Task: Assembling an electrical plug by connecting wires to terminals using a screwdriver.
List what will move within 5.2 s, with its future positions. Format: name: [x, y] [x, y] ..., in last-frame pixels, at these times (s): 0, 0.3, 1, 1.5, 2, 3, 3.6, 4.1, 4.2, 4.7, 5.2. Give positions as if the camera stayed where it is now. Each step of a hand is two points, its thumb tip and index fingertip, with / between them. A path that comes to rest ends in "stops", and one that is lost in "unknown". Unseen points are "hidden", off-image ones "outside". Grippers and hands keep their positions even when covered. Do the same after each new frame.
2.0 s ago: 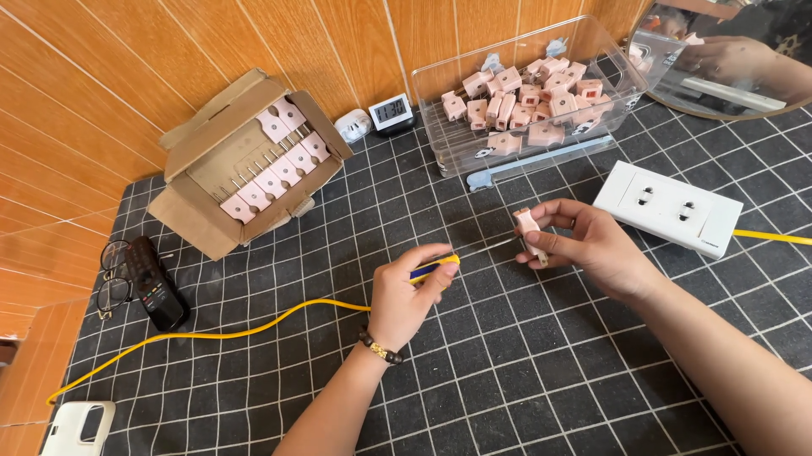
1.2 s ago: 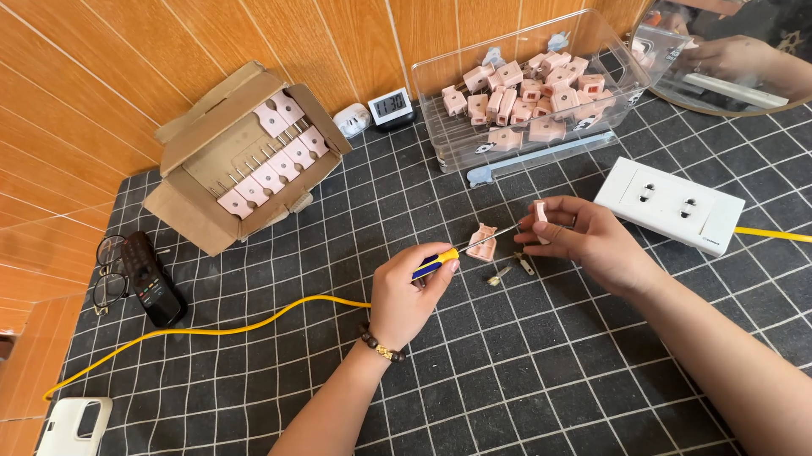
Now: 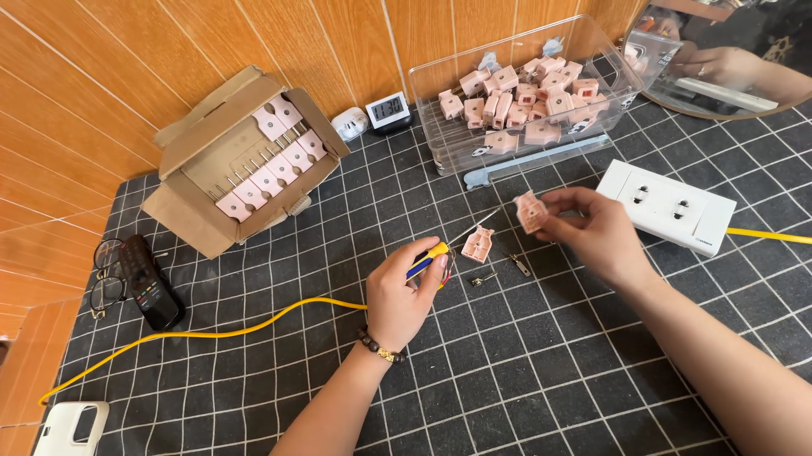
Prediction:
yellow and blue screwdriver: [441, 248] [442, 250] [443, 250] [444, 252] [442, 250] [445, 254] [444, 255] [446, 255] [445, 255] [448, 255] [454, 264]
pink plug casing half: [478, 243] [478, 243] [474, 247] [476, 252] [509, 231] [506, 217] stops
pink plug casing half: [530, 213] [514, 229] [514, 231] [509, 232] [522, 219] [515, 212] stops
metal plug prong terminal: [520, 265] [520, 265] [520, 265] [520, 265] [520, 265] [520, 265] [520, 265] [511, 268] [517, 259] [517, 225] [538, 214]
left hand: [442, 258]/[436, 240] [444, 258]/[438, 242] [445, 261]/[440, 243] [446, 262]/[442, 243] [444, 261]/[437, 242] [446, 263]/[442, 245] [446, 263]/[440, 245] [447, 263]/[444, 248] [447, 263]/[444, 248] [449, 265]/[445, 248] [454, 269]/[455, 253]
right hand: [542, 221]/[544, 200] [530, 231]/[533, 222] [487, 277]/[478, 255] [473, 270]/[472, 256] [523, 236]/[514, 216] [535, 246]/[515, 205] [541, 234]/[536, 196] [520, 277]/[525, 268] [521, 270]/[527, 261] [528, 232]/[525, 222] [543, 213]/[538, 212]

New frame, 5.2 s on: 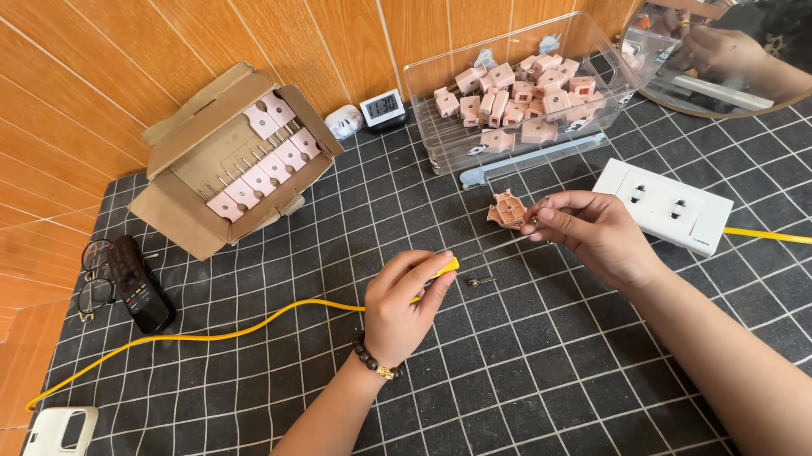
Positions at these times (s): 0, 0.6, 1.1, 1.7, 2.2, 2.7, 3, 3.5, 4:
metal plug prong terminal: [535, 214] [532, 224] [523, 235] [531, 224] [529, 224] [532, 221] [527, 224] [523, 228] [505, 261]
left hand: [451, 270]/[451, 254] [440, 265]/[452, 265] [437, 264]/[445, 259] [445, 268]/[454, 253] [439, 264]/[446, 254] [447, 265]/[450, 247] [431, 258]/[441, 259] [428, 257]/[439, 260] [419, 254]/[434, 257]
right hand: [541, 212]/[535, 212] [536, 225]/[529, 225] [526, 235]/[523, 230] [530, 223]/[527, 221] [528, 226]/[525, 224] [532, 221]/[527, 222] [529, 224]/[527, 220] [523, 234]/[521, 223] [512, 269]/[506, 258]

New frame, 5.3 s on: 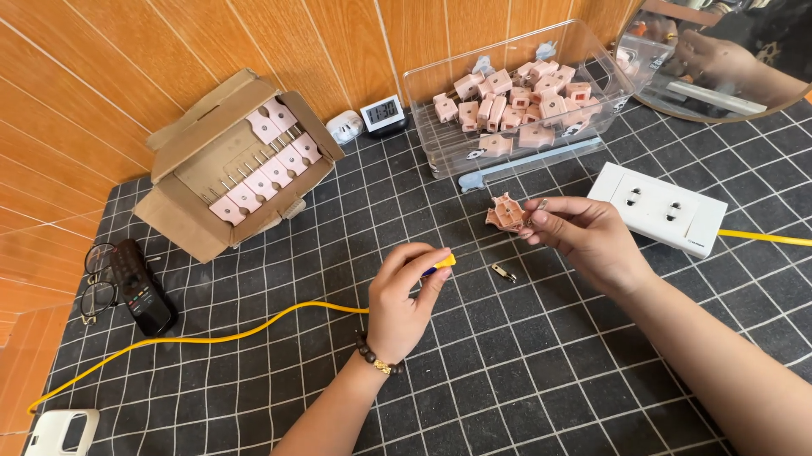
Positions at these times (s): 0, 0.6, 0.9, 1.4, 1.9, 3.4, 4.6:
yellow and blue screwdriver: [448, 261] [447, 260] [450, 262] [447, 263] [445, 271] [445, 283] [480, 327]
metal plug prong terminal: [534, 215] [530, 223] [534, 221] [534, 224] [529, 243] [528, 255] [530, 245]
left hand: [444, 265]/[448, 248] [444, 267]/[448, 252] [441, 268]/[454, 253] [437, 264]/[448, 249] [437, 273]/[446, 247] [443, 289]/[448, 278] [434, 289]/[429, 287]
right hand: [535, 214]/[526, 204] [531, 223]/[520, 214] [532, 223]/[523, 214] [532, 226]/[525, 216] [526, 241]/[520, 232] [529, 259]/[519, 250] [535, 247]/[523, 239]

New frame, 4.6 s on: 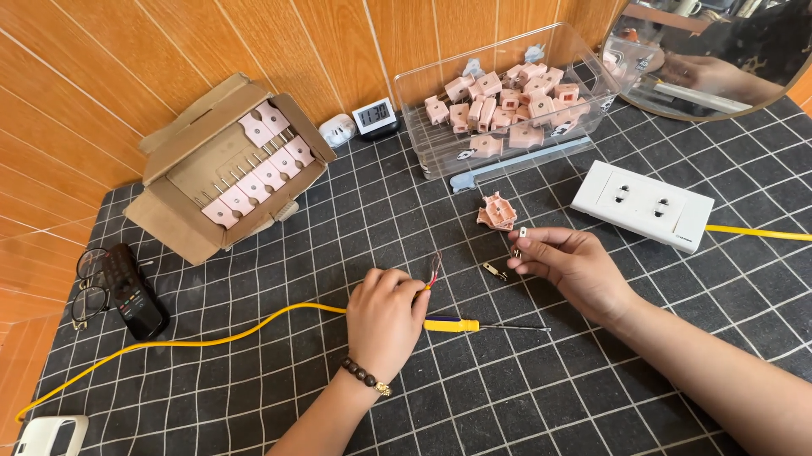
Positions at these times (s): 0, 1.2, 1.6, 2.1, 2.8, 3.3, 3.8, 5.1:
yellow and blue screwdriver: [469, 326] [469, 326] [469, 326] [469, 326] [469, 326] [469, 326] [469, 326] [427, 287]
yellow electrical cable: [246, 332] [258, 339] [260, 339] [260, 338] [267, 344] [267, 347] [276, 341] [270, 345]
metal plug prong terminal: [520, 243] [501, 274] [501, 280] [501, 289] [502, 273] [503, 269] [516, 242] [510, 262]
left hand: [426, 289]/[422, 287] [459, 315]/[478, 299] [453, 313]/[472, 297] [455, 317]/[471, 302] [463, 320]/[481, 307] [465, 318]/[484, 303] [466, 340]/[451, 317] [412, 280]/[419, 282]
right hand: [526, 246]/[514, 238] [504, 278]/[495, 277] [503, 283]/[498, 287] [504, 294]/[495, 294] [509, 274]/[495, 272] [506, 272]/[496, 269] [524, 246]/[514, 240] [508, 264]/[502, 259]

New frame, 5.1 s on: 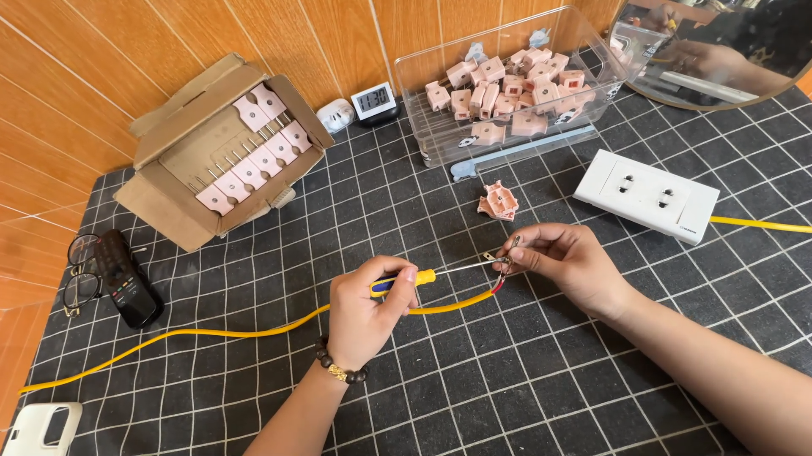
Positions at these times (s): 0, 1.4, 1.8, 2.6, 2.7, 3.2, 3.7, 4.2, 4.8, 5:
yellow and blue screwdriver: [428, 276] [433, 282] [438, 279] [449, 318] [449, 317] [448, 315] [449, 318] [456, 326] [457, 327] [453, 320]
metal plug prong terminal: [492, 258] [492, 258] [492, 258] [492, 258] [492, 258] [500, 253] [509, 248] [525, 237] [512, 251] [515, 250]
metal plug prong terminal: [511, 252] [511, 257] [512, 256] [516, 245] [513, 243] [493, 232] [493, 233] [503, 237] stops
left hand: [412, 269]/[419, 271] [428, 284]/[435, 272] [435, 287]/[446, 282] [449, 311]/[454, 294] [448, 311]/[454, 293] [454, 304]/[452, 296] [456, 306]/[455, 299] [462, 310]/[459, 309] stops
right hand: [510, 254]/[503, 249] [510, 258]/[505, 256] [512, 257]/[506, 256] [517, 243]/[509, 239] [515, 243]/[505, 235] [499, 282]/[495, 268] [521, 259]/[509, 244] [529, 241]/[522, 234] [520, 252]/[511, 247] [521, 245]/[503, 249]

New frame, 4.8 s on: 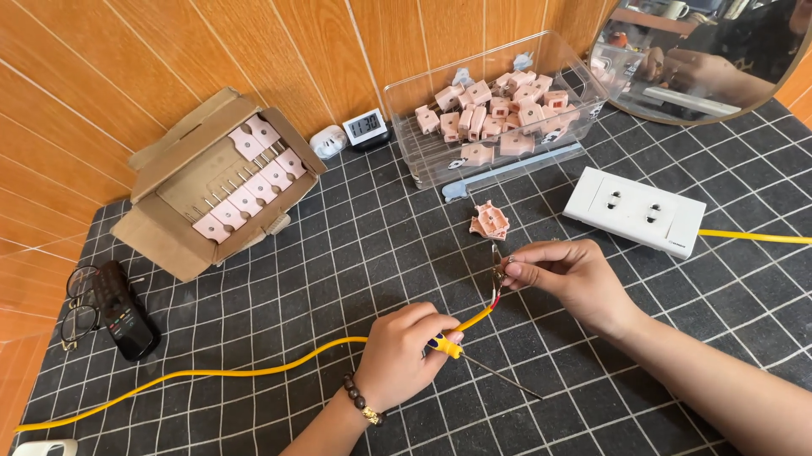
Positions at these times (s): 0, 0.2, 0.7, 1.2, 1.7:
yellow and blue screwdriver: [453, 350] [449, 343] [441, 317] [420, 308] [427, 302]
left hand: [456, 335]/[455, 334] [457, 333]/[454, 329] [449, 335]/[436, 284] [411, 308]/[418, 301] [417, 314]/[425, 304]

